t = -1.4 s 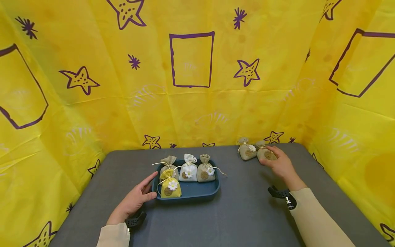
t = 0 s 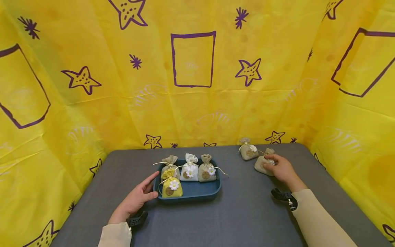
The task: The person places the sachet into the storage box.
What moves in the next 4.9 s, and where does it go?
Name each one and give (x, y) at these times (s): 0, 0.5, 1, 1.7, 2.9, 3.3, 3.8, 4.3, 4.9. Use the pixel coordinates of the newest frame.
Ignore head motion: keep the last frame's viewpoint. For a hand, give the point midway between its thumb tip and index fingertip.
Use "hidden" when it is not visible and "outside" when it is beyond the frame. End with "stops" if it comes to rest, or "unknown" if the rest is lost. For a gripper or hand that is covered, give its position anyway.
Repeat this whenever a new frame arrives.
beige burlap sachet with white flower: (265, 164) (266, 166) (259, 161) (218, 165) (195, 180) (193, 180) (192, 184) stops
right hand: (263, 162) (264, 164) (260, 157) (221, 167) (194, 178) (191, 179) (191, 181) (206, 174) (236, 164)

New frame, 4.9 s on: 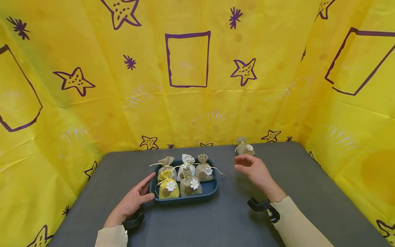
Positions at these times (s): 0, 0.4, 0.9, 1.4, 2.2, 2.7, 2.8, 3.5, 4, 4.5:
beige burlap sachet with white flower: (244, 149) (244, 149) (244, 149) (244, 149) (243, 152) (242, 154) (242, 155) (241, 160) (242, 162) (232, 159)
right hand: (233, 164) (252, 154) (254, 151) (250, 148) (244, 154) (242, 156) (242, 157) (239, 159) (240, 161) (232, 160)

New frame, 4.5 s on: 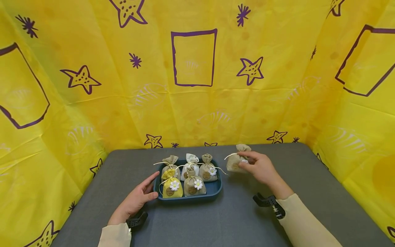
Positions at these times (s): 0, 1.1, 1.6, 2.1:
beige burlap sachet with white flower: (238, 161) (211, 173) (208, 177) (207, 183)
right hand: (236, 160) (206, 174) (202, 178) (205, 183)

